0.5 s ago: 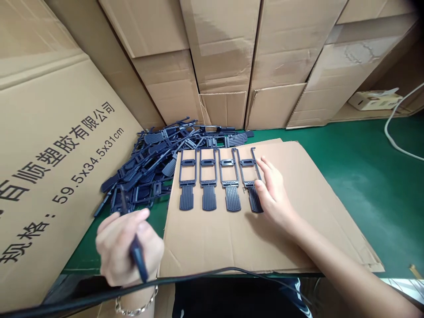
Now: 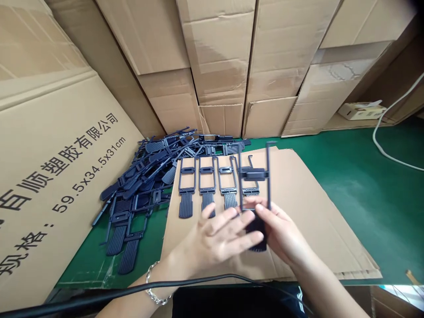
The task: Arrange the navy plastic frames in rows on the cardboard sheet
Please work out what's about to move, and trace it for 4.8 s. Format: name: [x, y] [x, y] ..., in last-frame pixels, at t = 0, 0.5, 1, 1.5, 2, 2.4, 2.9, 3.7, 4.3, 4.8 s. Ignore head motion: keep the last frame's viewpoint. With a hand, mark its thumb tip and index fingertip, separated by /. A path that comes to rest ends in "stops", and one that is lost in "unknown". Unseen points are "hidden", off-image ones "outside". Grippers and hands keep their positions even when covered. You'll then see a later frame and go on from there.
navy plastic frame: [255, 197] [305, 216] [298, 214] [304, 206] [285, 189] [276, 187] [272, 186] stops
left hand: [237, 235]/[258, 236] [154, 236]/[155, 227] [146, 240]/[150, 232] [149, 238]/[152, 232] [152, 237]/[155, 231] [153, 235]/[156, 230] [152, 235]/[156, 230] [153, 234]/[157, 228] [148, 228]/[154, 220] [164, 168]/[156, 153]
right hand: [256, 202]/[247, 200] [303, 201]/[308, 190] [295, 214]/[300, 207] [310, 208]/[307, 191] [282, 195]/[276, 185] [277, 197]/[267, 182] [273, 197]/[263, 181] [268, 193]/[270, 175] [272, 187]/[276, 168] [304, 199]/[306, 186]

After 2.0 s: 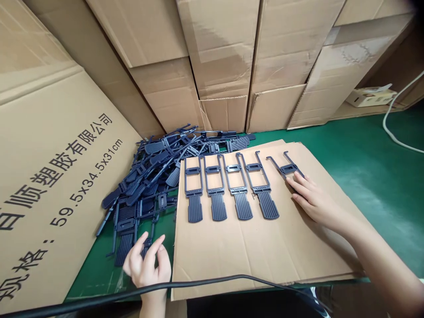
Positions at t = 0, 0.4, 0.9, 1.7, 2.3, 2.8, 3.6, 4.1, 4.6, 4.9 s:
navy plastic frame: [296, 184] [287, 182] [282, 181] stops
navy plastic frame: hidden hidden hidden hidden hidden hidden hidden hidden [155, 165] [175, 171]
left hand: [161, 244]/[163, 238] [162, 242]/[165, 237] [161, 242]/[165, 236] [162, 241]/[166, 235] [156, 237]/[162, 227] [166, 169]/[156, 153] [153, 160]/[154, 153] [154, 168]/[148, 164] [159, 175]/[145, 157] [182, 170]/[182, 147]
right hand: [295, 191]/[286, 180] [290, 192]/[277, 178] [285, 193]/[273, 177] [280, 189]/[280, 170] [284, 183]/[287, 163] [322, 195]/[321, 180] [340, 211]/[336, 196] [330, 214]/[327, 201] [343, 214]/[340, 203] [292, 220]/[287, 201]

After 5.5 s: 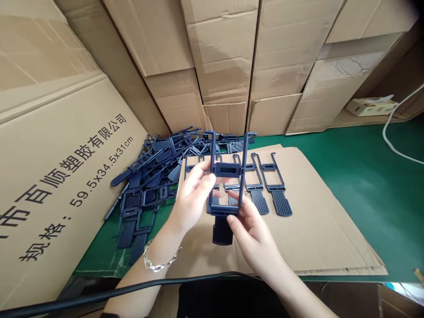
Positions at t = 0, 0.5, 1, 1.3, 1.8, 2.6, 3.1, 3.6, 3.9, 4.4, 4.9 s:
navy plastic frame: [225, 196] [328, 201] [323, 202] [317, 199] [301, 186] [297, 184] stops
left hand: [209, 176]/[215, 161] [162, 225]/[165, 216] [158, 227]/[159, 218] [159, 229]/[159, 220] [159, 229]/[159, 221] [161, 228]/[162, 221] [162, 227]/[162, 220] [163, 226]/[163, 220] [163, 226]/[164, 219] [160, 228]/[165, 220] [224, 198]/[231, 188]
right hand: [229, 217]/[226, 193] [338, 204]/[340, 194] [340, 208]/[339, 199] [317, 204]/[316, 192] [299, 189]/[303, 174] [295, 187]/[300, 173] [294, 186]/[299, 172] [279, 189]/[279, 176] [276, 192]/[275, 181] stops

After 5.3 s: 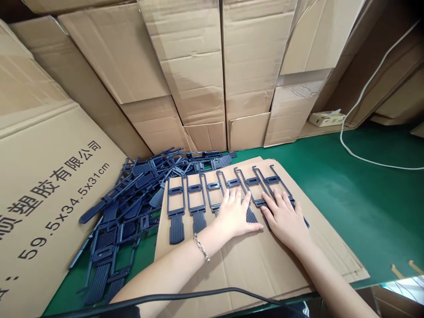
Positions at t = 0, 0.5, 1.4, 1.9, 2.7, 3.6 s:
left hand: [266, 230]/[249, 193] [262, 232]/[251, 194] [261, 232]/[252, 195] [230, 219]/[220, 192] unknown
right hand: [265, 207]/[264, 193] [265, 206]/[265, 193] [266, 202]/[269, 191] [277, 202]/[274, 194] [271, 208]/[269, 201] [244, 229]/[237, 211]

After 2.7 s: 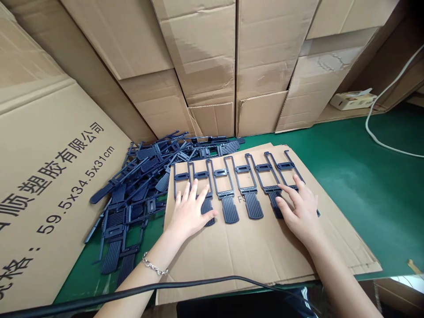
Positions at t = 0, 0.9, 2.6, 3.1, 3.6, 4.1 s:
right hand: [279, 196]/[277, 189] [249, 215]/[243, 197] unknown

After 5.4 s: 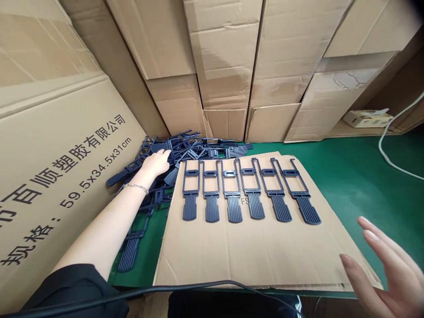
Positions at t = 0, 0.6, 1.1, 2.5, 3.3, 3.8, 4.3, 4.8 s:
navy plastic frame: hidden [167, 149] [164, 138] [175, 181] [137, 214] [176, 250] [181, 251] [176, 242]
navy plastic frame: hidden hidden [174, 142] [196, 212] [297, 230] [319, 240] [309, 232] [312, 237]
left hand: [165, 162]/[169, 150] [165, 155]/[166, 147] [159, 147]/[159, 141] [187, 206]/[188, 191] [146, 225]/[143, 204] [175, 273]/[170, 249] [178, 277]/[175, 250] [177, 266]/[156, 244]
right hand: [342, 258]/[365, 233] [335, 269]/[343, 238] [324, 266]/[323, 241] [224, 239]/[224, 209] [273, 246]/[283, 221] [290, 250]/[308, 227] [287, 249]/[298, 226] [290, 251]/[296, 229]

